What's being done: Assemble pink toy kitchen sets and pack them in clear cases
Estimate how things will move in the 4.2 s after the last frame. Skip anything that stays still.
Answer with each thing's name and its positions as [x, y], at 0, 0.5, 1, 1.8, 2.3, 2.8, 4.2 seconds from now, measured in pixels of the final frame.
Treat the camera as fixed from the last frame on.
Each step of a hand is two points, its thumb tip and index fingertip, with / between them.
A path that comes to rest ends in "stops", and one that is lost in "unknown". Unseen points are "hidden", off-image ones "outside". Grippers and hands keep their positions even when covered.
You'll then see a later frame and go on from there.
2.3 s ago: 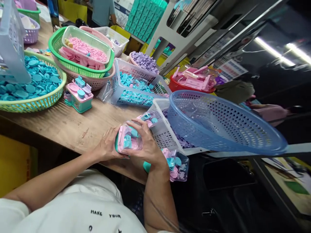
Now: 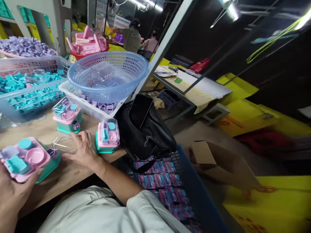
pink and teal toy kitchen set: [29, 162] [28, 163] [29, 162] [29, 163] [37, 165] [31, 172] [38, 167]
clear plastic case lid: [64, 144] [68, 150] [69, 150] [69, 152] [70, 152] [20, 170] [66, 158]
left hand: [46, 168]/[11, 146] [42, 168]/[13, 147] [40, 168]/[8, 148] [42, 167]/[9, 150] [48, 171]/[11, 154] [56, 176]/[25, 155] [56, 174]/[16, 160]
right hand: [59, 157]/[68, 133] [60, 169]/[68, 133] [61, 171]/[68, 134] [63, 172]/[69, 134] [65, 172]/[65, 140] [19, 197]/outside [65, 179]/[64, 141]

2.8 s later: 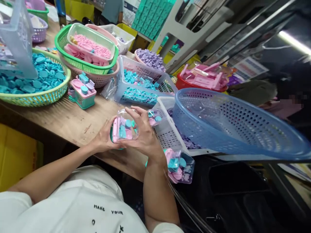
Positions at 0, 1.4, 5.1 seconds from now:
pink and teal toy kitchen set: [121, 131] [119, 129] [116, 126]
clear plastic case lid: [127, 126] [143, 143] hidden
left hand: [124, 146]/[119, 117] [123, 144]/[114, 115] [119, 136]/[108, 111]
right hand: [116, 140]/[124, 109] [133, 155]/[149, 130] [176, 73]/[175, 67]

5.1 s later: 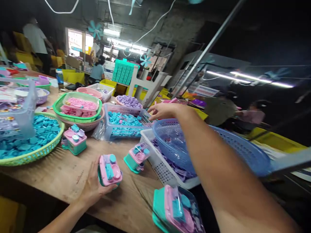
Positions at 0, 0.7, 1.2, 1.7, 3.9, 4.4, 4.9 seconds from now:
clear plastic case lid: hidden hidden hidden [146, 149] [127, 179] [127, 179] [126, 182]
left hand: [114, 182]/[101, 155] [115, 128]/[117, 119] [122, 126]/[119, 123] [118, 128]/[115, 122] unknown
right hand: [148, 118]/[146, 113] [124, 116]/[124, 114] [127, 109]/[125, 111] [153, 151]/[156, 146] [117, 190]/[130, 170] [115, 194]/[131, 171] [118, 202]/[128, 168]

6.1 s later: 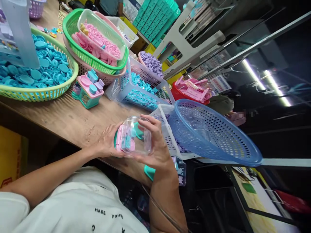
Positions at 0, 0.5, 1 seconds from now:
clear plastic case lid: [136, 137] [130, 139] [129, 139]
right hand: [126, 154]/[137, 121] [122, 152]/[130, 125] [121, 154]/[129, 127]

